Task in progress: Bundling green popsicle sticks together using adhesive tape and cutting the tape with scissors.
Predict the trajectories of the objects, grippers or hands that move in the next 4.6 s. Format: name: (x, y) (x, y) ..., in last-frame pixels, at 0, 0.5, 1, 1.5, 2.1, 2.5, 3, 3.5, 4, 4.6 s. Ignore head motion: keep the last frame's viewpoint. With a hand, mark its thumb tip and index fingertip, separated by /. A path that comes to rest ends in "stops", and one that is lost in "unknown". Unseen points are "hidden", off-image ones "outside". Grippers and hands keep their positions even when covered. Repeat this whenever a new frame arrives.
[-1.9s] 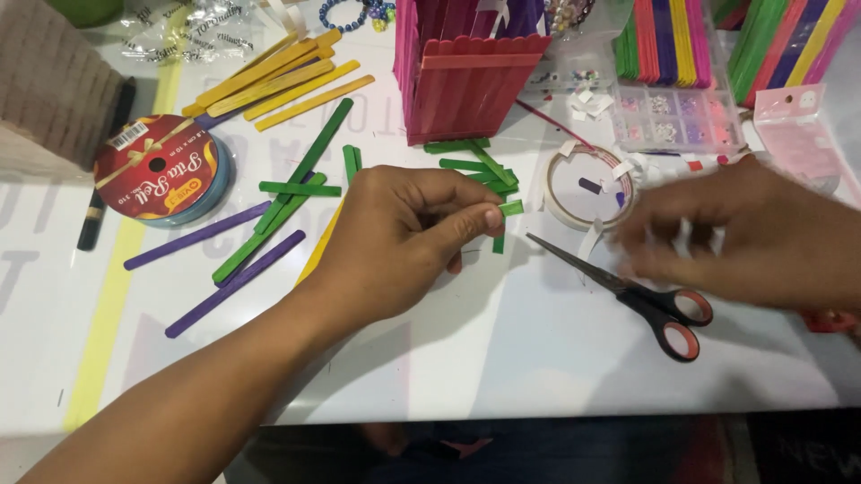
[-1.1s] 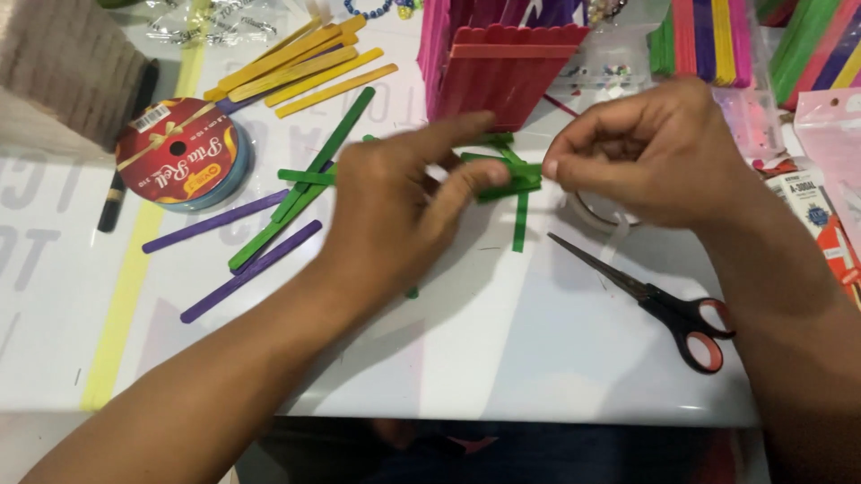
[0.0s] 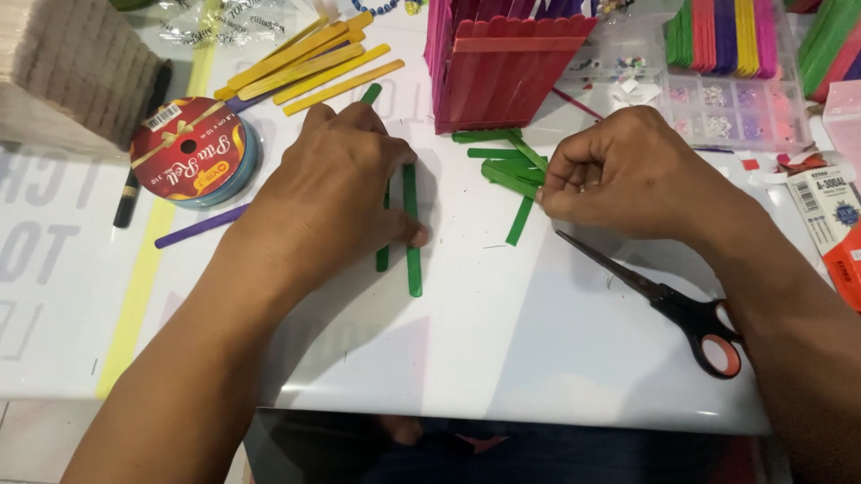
long green popsicle stick: (412, 229) (442, 215) (472, 195) (463, 196) (503, 183) (510, 203) (505, 250) (495, 254) (500, 278) (512, 215)
left hand: (419, 243)/(400, 176) (450, 210)/(443, 141) (482, 182)/(476, 153) (483, 178)/(481, 163) (512, 195)/(507, 148) (518, 228)/(519, 186) (532, 252)/(528, 232) (532, 251)/(533, 229) (531, 276)/(541, 257) (520, 230)/(517, 202)
right hand: (556, 204)/(549, 215) (577, 212)/(569, 219) (563, 186)/(568, 195) (586, 197)/(578, 204) (531, 194)/(534, 197) (521, 213)/(543, 223) (518, 180)/(532, 167) (514, 190)/(534, 178) (515, 213)/(541, 208) (544, 196)/(519, 177)

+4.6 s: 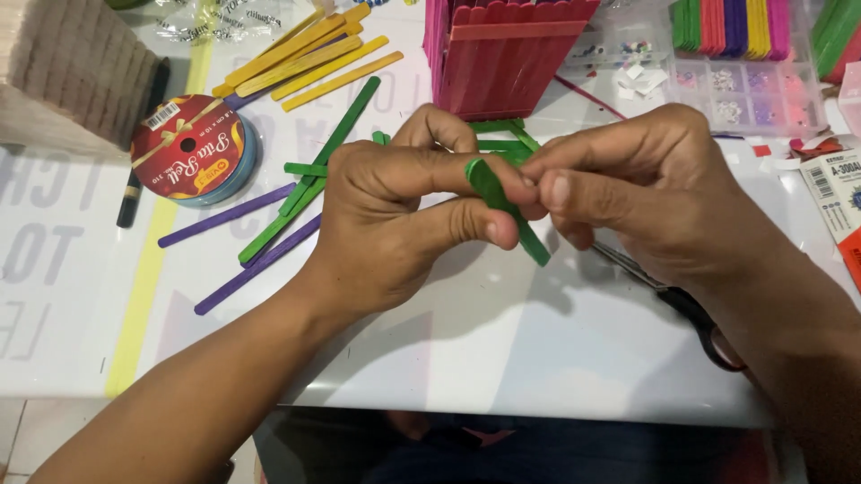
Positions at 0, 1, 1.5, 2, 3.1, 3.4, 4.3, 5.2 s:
black and red scissors: (669, 293) (669, 293) (669, 293) (669, 293) (669, 293) (669, 293) (673, 285) (670, 250)
long green popsicle stick: (509, 211) (539, 210) (580, 230) (533, 206) (534, 237) (541, 218) (567, 146) (556, 94)
short green stick piece: hidden hidden (526, 234) (524, 209) (528, 238) (525, 223) (514, 171) (498, 136)
left hand: (520, 225)/(517, 196) (529, 230)/(532, 188) (532, 243)/(535, 248) (523, 221)/(521, 231) (530, 254)/(539, 250) (534, 246)/(530, 261) (505, 179)/(512, 187) (483, 148)/(495, 161)
right hand: (546, 189)/(520, 170) (574, 225)/(579, 217) (554, 237)/(558, 241) (515, 200)/(550, 202) (531, 245)/(546, 233) (532, 246)/(549, 239) (725, 340)/(706, 292) (700, 369)/(645, 289)

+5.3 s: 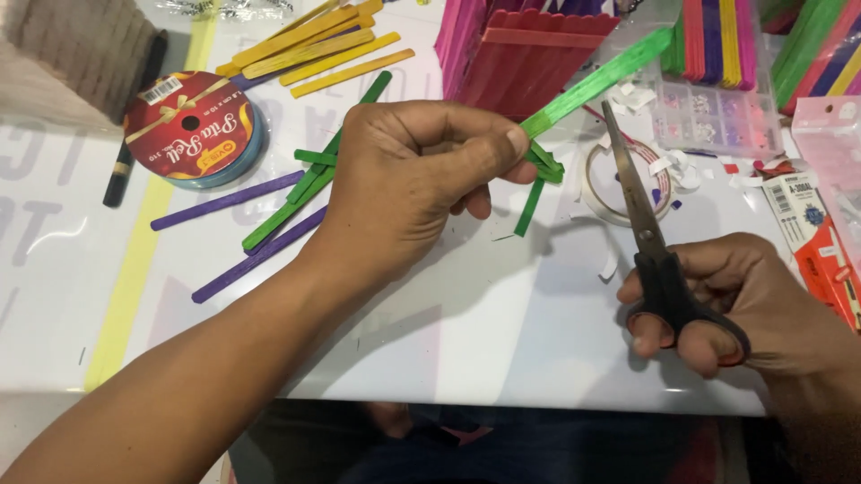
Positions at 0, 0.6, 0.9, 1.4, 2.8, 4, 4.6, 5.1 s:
black and red scissors: (652, 249) (679, 346) (674, 181) (521, 137) (561, 168) (590, 218) (586, 214) (581, 219)
long green popsicle stick: (592, 85) (598, 78) (703, 266) (626, 154) (674, 183) (618, 136) (620, 147) (603, 149)
short green stick piece: (533, 126) (533, 123) (612, 268) (565, 182) (600, 213) (557, 160) (562, 169) (555, 171)
left hand: (523, 138)/(527, 148) (524, 135)/(530, 150) (590, 274)/(607, 261) (553, 188)/(559, 199) (590, 221)/(592, 238) (545, 169)/(550, 178) (555, 178)/(554, 186) (542, 183)/(546, 194)
right hand: (700, 358)/(625, 292) (724, 422)/(651, 370) (629, 215)/(673, 153) (570, 200)/(563, 176) (555, 235)/(582, 148) (618, 334)/(553, 265) (614, 336)/(548, 259) (566, 321)/(560, 276)

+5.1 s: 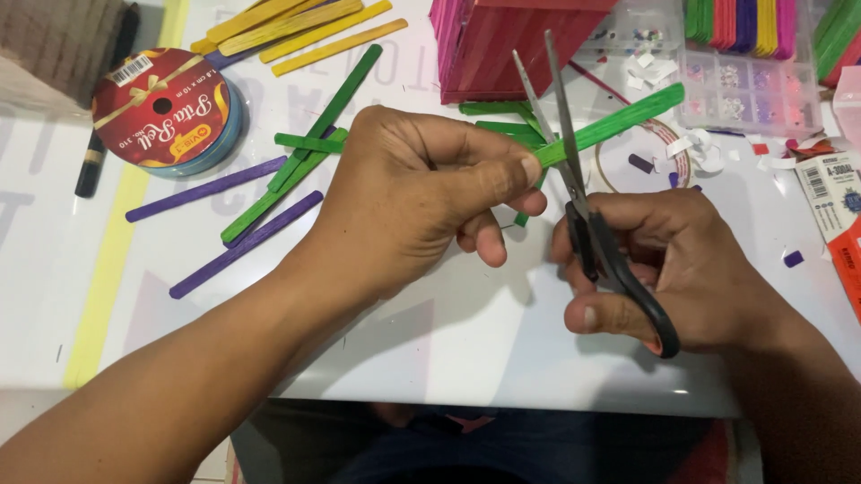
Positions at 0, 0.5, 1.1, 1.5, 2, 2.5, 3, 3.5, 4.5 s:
black and red scissors: (581, 208) (580, 231) (590, 243) (784, 117) (800, 34) (836, 30) (830, 28) (758, 75) (717, 128)
long green popsicle stick: (605, 129) (587, 157) (540, 185) (575, 196) hidden hidden hidden hidden hidden
short green stick piece: (549, 155) (542, 178) (538, 186) (570, 197) (538, 188) (512, 180) stops
short green stick piece: (381, 128) (381, 128) (381, 128) (381, 128) (381, 128) (381, 128) (387, 150) (477, 212) (485, 230)
left hand: (534, 169)/(540, 181) (531, 192)/(530, 204) (527, 198)/(529, 207) (561, 208)/(560, 218) (541, 180)/(536, 139) (402, 49)/(398, 48) (383, 189)/(387, 138) (464, 249)/(510, 161) (294, 123)/(325, 134)
right hand: (561, 321)/(557, 271) (556, 323)/(565, 297) (573, 324)/(582, 312) (696, 255)/(676, 158) (689, 67)/(710, 65) (727, 53)/(742, 46) (718, 50)/(731, 52) (681, 159)/(740, 85) (694, 197)/(756, 161)

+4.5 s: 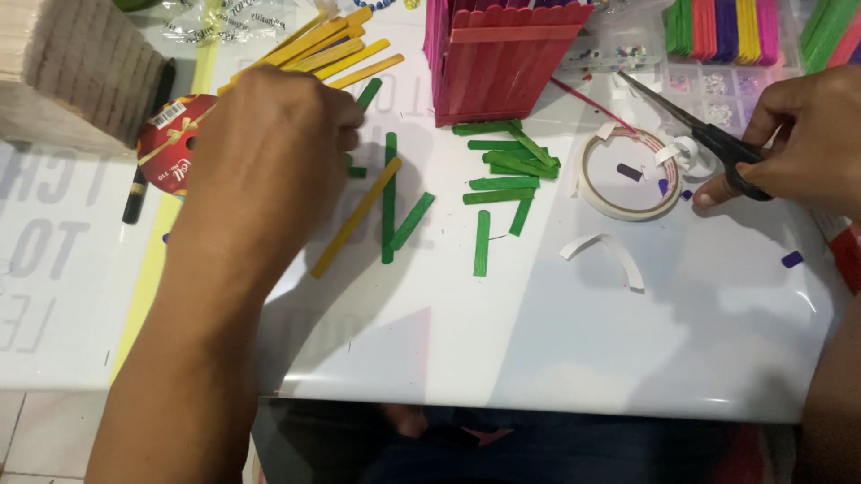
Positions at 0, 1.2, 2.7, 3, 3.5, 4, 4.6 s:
black and red scissors: (710, 137) (654, 129) stops
short green stick piece: (355, 172) (350, 168) (330, 135) stops
bunch of cut green sticks: (518, 161) (518, 161) (514, 212) (513, 205) (516, 209) (524, 198) (505, 204)
left hand: (305, 153)/(332, 161) (308, 178)/(301, 188) (486, 219)/(470, 210) (478, 220)/(463, 209) (484, 222)/(466, 221) (477, 207)/(485, 199) (486, 212)/(486, 215)
right hand: (693, 204)/(752, 166) (686, 134)/(676, 113) (524, 225)/(515, 208) (520, 221)/(519, 207) (530, 215)/(521, 201) (538, 199)/(532, 192) (511, 212)/(520, 203)

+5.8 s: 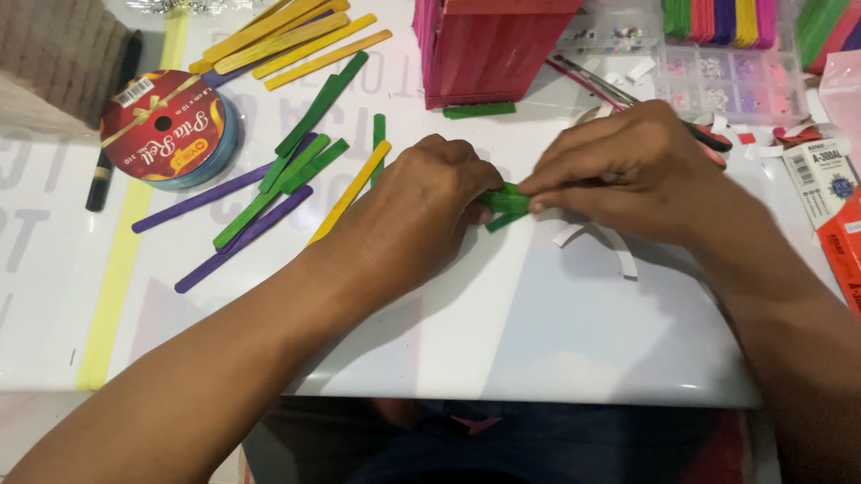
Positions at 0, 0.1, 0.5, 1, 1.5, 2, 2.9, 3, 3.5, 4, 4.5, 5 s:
bunch of cut green sticks: (507, 200) (507, 204) (515, 195) (505, 194) (511, 180) (523, 196) (495, 174) (493, 180) (493, 177) (499, 179) (496, 182) (487, 185)
left hand: (475, 200)/(486, 207) (482, 203)/(492, 200) (487, 207)/(483, 197) (483, 202)/(471, 208) (492, 173)/(508, 163) (465, 193)/(461, 189) (452, 196)/(506, 178) (449, 201)/(510, 173) (473, 189)/(480, 182) (459, 176)/(477, 186) (462, 178)/(470, 198) (456, 187)/(461, 206)
right hand: (526, 207)/(517, 190) (519, 207)/(513, 190) (515, 198)/(528, 191) (515, 193)/(511, 183) (521, 189)/(520, 167) (562, 214)/(550, 195) (517, 161)/(518, 149) (519, 165)/(517, 153) (506, 184)/(521, 173) (521, 167)/(510, 162) (503, 203)/(499, 151) (506, 186)/(512, 182)

